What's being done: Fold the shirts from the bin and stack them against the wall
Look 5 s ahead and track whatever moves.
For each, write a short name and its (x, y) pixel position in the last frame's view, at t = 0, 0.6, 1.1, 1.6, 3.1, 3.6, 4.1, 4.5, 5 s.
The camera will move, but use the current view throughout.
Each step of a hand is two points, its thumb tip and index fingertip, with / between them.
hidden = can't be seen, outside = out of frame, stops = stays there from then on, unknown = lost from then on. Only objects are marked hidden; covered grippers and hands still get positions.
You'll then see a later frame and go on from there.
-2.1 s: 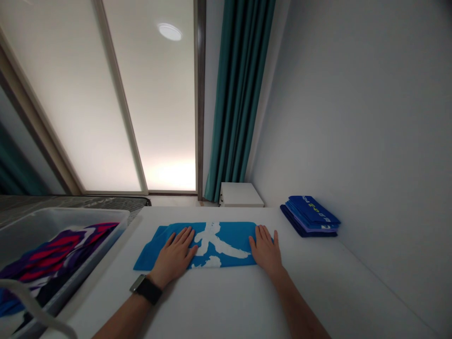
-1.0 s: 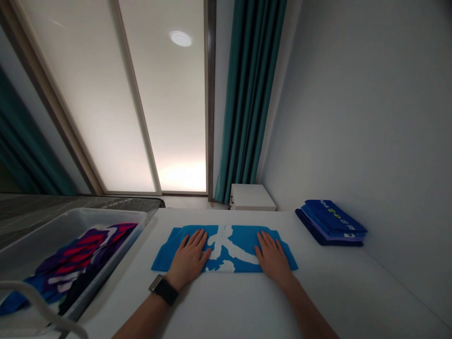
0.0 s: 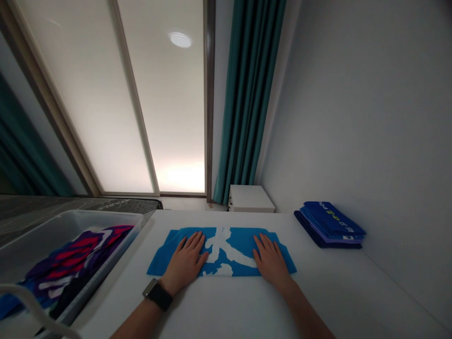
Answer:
light blue T-shirt with white print and green logo: (223, 251) (225, 251) (224, 254) (224, 216) (227, 258) (227, 262) (227, 263) (228, 261) (236, 252)
left hand: (208, 252)/(206, 236) (195, 233)/(200, 227) (186, 238)/(188, 236) (181, 225)/(187, 225) (206, 258)/(211, 238) (167, 259)/(177, 246) (160, 275)/(176, 250) (160, 276)/(176, 251) (174, 265)/(180, 245)
right hand: (254, 248)/(255, 235) (256, 233)/(251, 225) (263, 239)/(259, 237) (269, 223)/(260, 222) (238, 254)/(238, 238) (207, 237)/(199, 238) (198, 240)/(193, 241) (194, 235)/(190, 238) (194, 235)/(190, 236)

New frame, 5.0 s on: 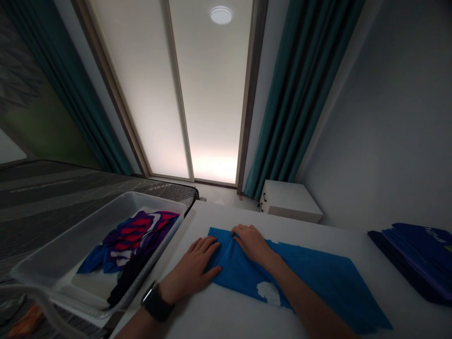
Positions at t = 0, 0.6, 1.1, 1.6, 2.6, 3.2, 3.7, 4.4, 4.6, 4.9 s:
light blue T-shirt with white print and green logo: (291, 272) (280, 273) (274, 272) (273, 271) (271, 265) (273, 267) (273, 268) (282, 268) stops
left hand: (218, 267)/(222, 245) (220, 256)/(225, 245) (246, 228)/(242, 231) (249, 231)/(242, 233) (244, 227)/(243, 230) (250, 228)/(250, 230) (248, 227)/(248, 230) (284, 277)/(289, 253) stops
right hand: (236, 236)/(232, 236) (269, 223)/(263, 223) (313, 242)/(309, 247) (315, 255)/(314, 253) (310, 245)/(306, 242) (337, 277)/(329, 259) (343, 279)/(328, 261) (296, 268)/(291, 246) (297, 267)/(292, 244) (307, 263)/(302, 242)

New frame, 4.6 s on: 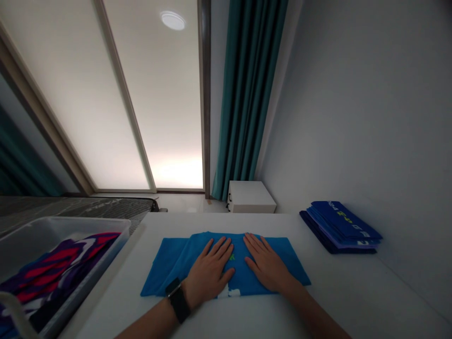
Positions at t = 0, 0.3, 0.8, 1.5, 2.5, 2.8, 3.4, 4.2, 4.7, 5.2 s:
light blue T-shirt with white print and green logo: (233, 264) (233, 264) (233, 264) (224, 263) (234, 264) (228, 263) (228, 268) stops
left hand: (234, 271)/(237, 246) (234, 270)/(237, 245) (235, 271)/(238, 247) (288, 275)/(288, 256) (234, 244)/(240, 237) (198, 246)/(202, 234) (192, 260)/(196, 243) (192, 246)/(198, 236) (193, 245)/(199, 241) (191, 248)/(197, 243)
right hand: (244, 258)/(242, 238) (254, 251)/(251, 234) (262, 248)/(259, 233) (283, 242)/(277, 231) (284, 242)/(277, 233) (270, 241)/(263, 231) (264, 253)/(262, 239) (264, 249)/(258, 233) (262, 243)/(253, 238) (268, 251)/(261, 241)

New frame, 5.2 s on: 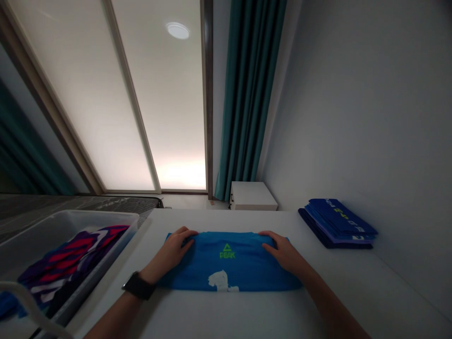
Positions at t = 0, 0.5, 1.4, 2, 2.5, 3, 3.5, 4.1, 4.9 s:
left hand: (193, 239)/(199, 236) (195, 237)/(192, 244) (191, 235)/(188, 241) (194, 235)/(189, 240) (190, 234)/(189, 238) (227, 264)/(231, 243) (218, 260)/(220, 239) (213, 257)/(213, 237) (186, 241)/(189, 230)
right hand: (264, 243)/(259, 235) (265, 240)/(269, 249) (251, 236)/(255, 244) (258, 232)/(264, 241) (259, 231)/(264, 239) (235, 253)/(234, 236) (238, 252)/(243, 234) (249, 249)/(253, 233) (249, 249)/(252, 234)

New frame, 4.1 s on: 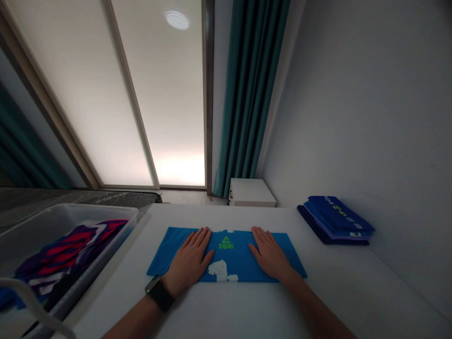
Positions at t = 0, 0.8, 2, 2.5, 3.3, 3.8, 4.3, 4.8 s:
left hand: (213, 251)/(213, 231) (186, 235)/(189, 225) (263, 231)/(267, 234) (268, 236)/(271, 239) (270, 236)/(267, 237) (269, 227)/(264, 234) (271, 234)/(264, 235) (271, 232)/(266, 234)
right hand: (249, 243)/(252, 229) (249, 244)/(252, 229) (280, 234)/(280, 243) (280, 236)/(279, 241) (282, 254)/(283, 263) unknown

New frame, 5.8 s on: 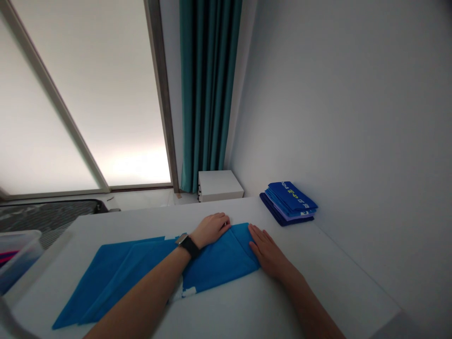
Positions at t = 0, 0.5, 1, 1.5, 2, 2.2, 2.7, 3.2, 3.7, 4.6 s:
light blue T-shirt with white print and green logo: (187, 265) (188, 266) (185, 265) (186, 263) (187, 262) (184, 263) (183, 266) (188, 264) (188, 261) (179, 278)
left hand: (231, 225)/(228, 227) (229, 230)/(227, 232) (182, 268)/(193, 249) (148, 275)/(159, 248) (123, 263)/(136, 243) (119, 270)/(132, 247) (120, 281)/(132, 254) (128, 283)/(143, 249) (159, 278)/(173, 249) (163, 306)/(182, 269)
right hand: (249, 242)/(247, 227) (251, 239)/(249, 224) (222, 252)/(221, 233) (218, 256)/(218, 234) (196, 252)/(199, 232) (174, 255)/(185, 233) (178, 257)/(186, 233) (197, 242)/(211, 222) (207, 234)/(219, 218) (194, 232)/(205, 216)

